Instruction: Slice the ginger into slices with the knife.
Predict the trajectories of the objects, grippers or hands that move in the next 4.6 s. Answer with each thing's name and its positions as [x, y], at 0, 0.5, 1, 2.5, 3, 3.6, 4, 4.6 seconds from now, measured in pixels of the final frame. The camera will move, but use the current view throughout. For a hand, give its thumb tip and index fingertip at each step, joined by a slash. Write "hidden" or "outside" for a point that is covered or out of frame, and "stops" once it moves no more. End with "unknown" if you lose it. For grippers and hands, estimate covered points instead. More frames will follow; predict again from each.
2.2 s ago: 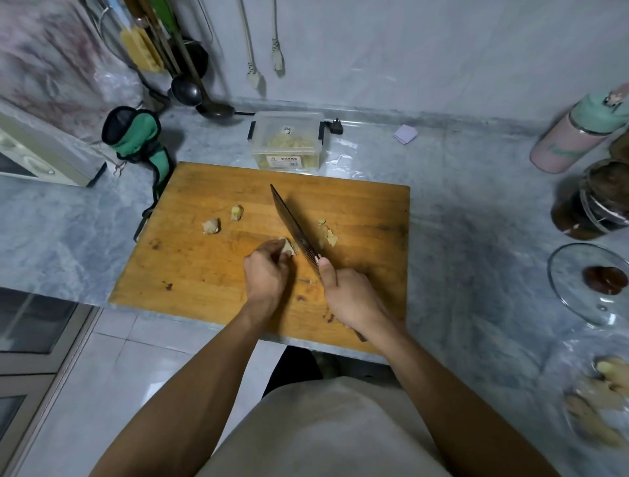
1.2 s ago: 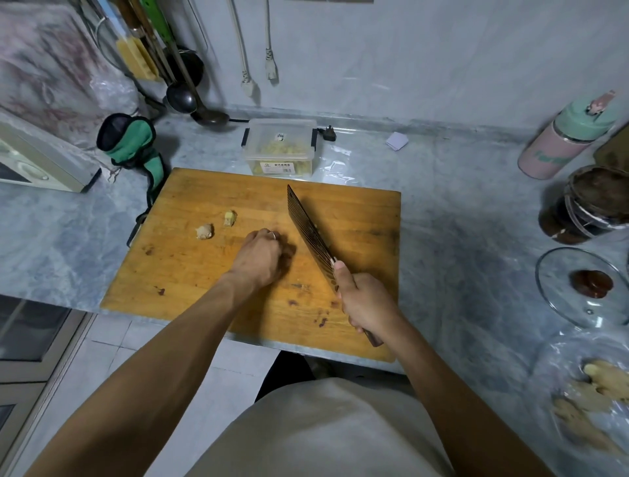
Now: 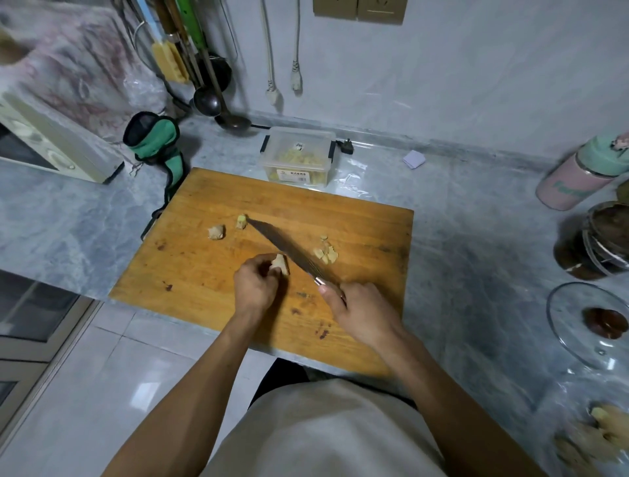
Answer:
kitchen cleaver: [307, 268] [312, 264] [304, 267] [294, 273] [286, 271] [312, 265] [299, 269] [294, 271]
left hand: [274, 268]/[273, 258] [280, 270]/[271, 275] [277, 269]/[267, 270] [275, 264]/[268, 272] [276, 265]/[271, 272] [276, 270]/[278, 262] stops
right hand: [320, 283]/[341, 312] [326, 274]/[338, 308] [321, 274]/[328, 315] [311, 280]/[326, 325] [302, 277]/[314, 319] [327, 271]/[331, 314] [315, 276]/[324, 322] [312, 279]/[320, 325]

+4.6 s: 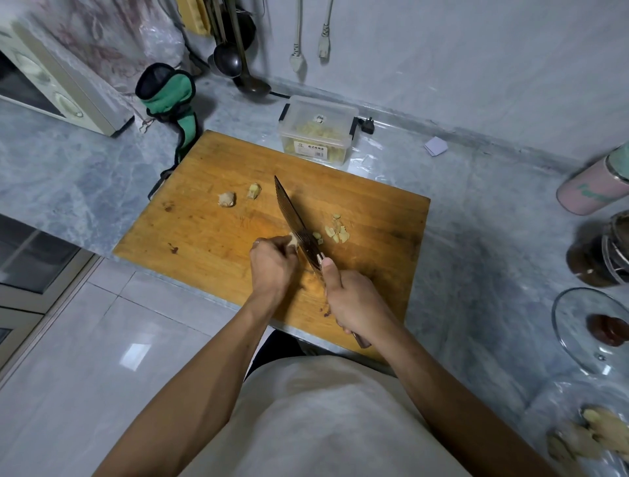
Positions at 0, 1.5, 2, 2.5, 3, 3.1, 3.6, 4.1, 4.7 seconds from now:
kitchen cleaver: [309, 246] [326, 247] [321, 248] [313, 246] [309, 242] [306, 240] [336, 237] [326, 247] [319, 247]
left hand: [285, 246]/[285, 240] [285, 254]/[293, 239] [290, 248]/[296, 240] [288, 247]/[291, 250] [284, 248]/[293, 246] [288, 251]/[295, 244] [286, 250]/[291, 236] [276, 254]/[291, 235] [294, 258]/[294, 254]
right hand: [326, 255]/[330, 302] [342, 255]/[337, 301] [337, 257]/[339, 306] [328, 255]/[334, 303] [323, 251]/[328, 299] [320, 249]/[324, 296] [349, 244]/[344, 290] [339, 254]/[337, 298] [334, 253]/[336, 295]

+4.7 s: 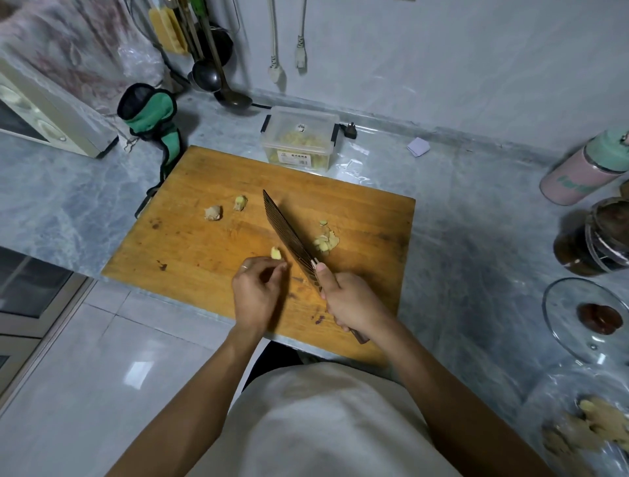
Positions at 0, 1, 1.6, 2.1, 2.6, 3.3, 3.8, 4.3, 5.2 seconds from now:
left hand: [282, 267]/[281, 264] [285, 253]/[281, 251] [281, 261]/[288, 254] [283, 258]/[286, 254] stops
right hand: [319, 260]/[324, 302] [317, 258]/[320, 303] [317, 261]/[322, 308] [318, 259]/[326, 308] [313, 259]/[323, 305] [321, 259]/[323, 300] [319, 263]/[324, 310] [320, 265]/[325, 315] [314, 260]/[323, 308]

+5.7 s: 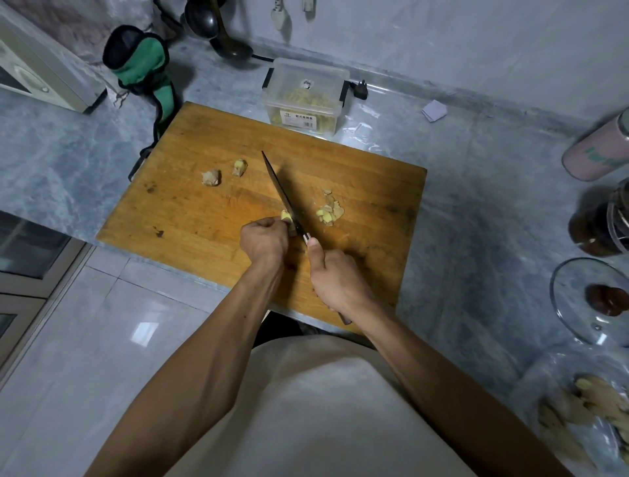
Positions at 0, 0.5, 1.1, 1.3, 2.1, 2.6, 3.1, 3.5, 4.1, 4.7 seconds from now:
kitchen cleaver: [297, 223] [301, 223] [296, 225] [297, 222] [299, 224] [309, 222] [305, 230] [300, 226] [309, 226] [319, 231]
left hand: [282, 223]/[286, 220] [285, 221]/[289, 221] [284, 222]/[287, 221] [284, 223]/[287, 221] [283, 226]/[289, 223] [287, 222]/[288, 224] [288, 222]/[289, 225] [286, 226]/[289, 225] [285, 231]/[289, 229] [261, 227]/[267, 226]
right hand: [311, 234]/[316, 283] [320, 233]/[322, 287] [314, 235]/[316, 287] [314, 231]/[316, 283] [314, 236]/[315, 284] [326, 234]/[324, 283] [321, 240]/[318, 288] [316, 237]/[320, 283] [325, 234]/[326, 284] [338, 239]/[336, 283]

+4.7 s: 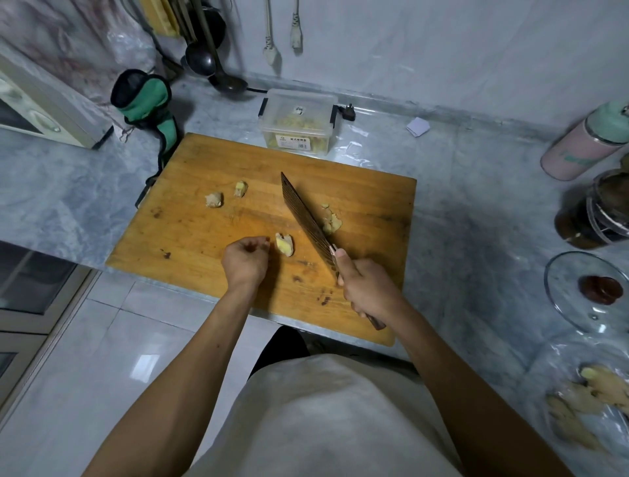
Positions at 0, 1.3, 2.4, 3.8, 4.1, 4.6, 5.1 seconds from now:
kitchen cleaver: [320, 240] [325, 232] [299, 239] [287, 235] [283, 232] stops
right hand: [339, 246]/[339, 289] [343, 239]/[345, 277] [318, 245]/[328, 289] [306, 242]/[322, 284] [301, 238]/[316, 281] [299, 239]/[313, 280] [293, 242]/[306, 281]

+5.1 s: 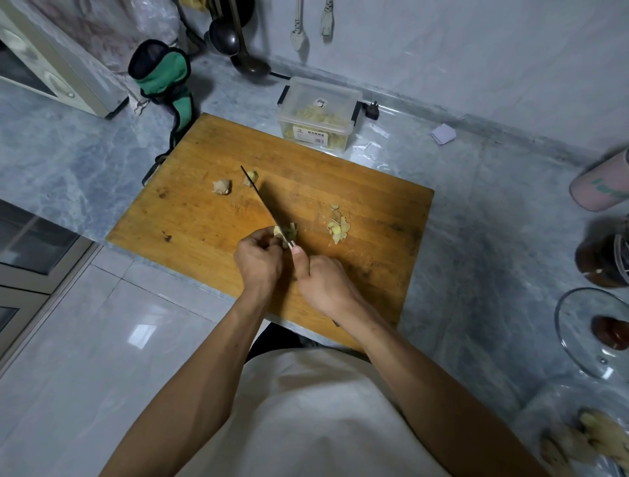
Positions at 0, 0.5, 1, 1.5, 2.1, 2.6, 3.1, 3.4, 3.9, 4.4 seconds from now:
kitchen cleaver: [282, 232] [331, 231] [338, 239] [348, 241] [270, 202] [244, 174] [257, 181] [280, 185] [287, 183] [289, 204]
large ginger piece: [279, 233] [281, 237] [277, 238] [277, 236] [184, 208] [196, 183] stops
round unpeeled ginger chunk: [222, 186] [222, 186] [222, 186] [222, 186] [222, 186] [222, 186] [222, 195] [230, 198] [244, 205] [258, 211]
small yellow ginger chunk: [251, 178] [251, 178] [251, 178] [251, 178] [251, 178] [251, 178] [251, 178] [248, 176] [228, 165] [226, 165]
left hand: [271, 240]/[275, 231] [276, 240]/[282, 233] [267, 239]/[274, 233] [283, 244]/[273, 225] [187, 215]/[182, 201] [186, 180]/[189, 173] [213, 198]/[224, 184] [243, 178]/[243, 166] [224, 174]/[222, 172] [255, 210]/[257, 203]
right hand: [295, 243]/[304, 286] [344, 239]/[340, 283] [351, 246]/[344, 291] [364, 247]/[355, 288] [284, 213]/[298, 257] [255, 191]/[276, 228] [257, 202]/[278, 239] [281, 207]/[298, 241] [292, 204]/[313, 237] [297, 222]/[313, 254]

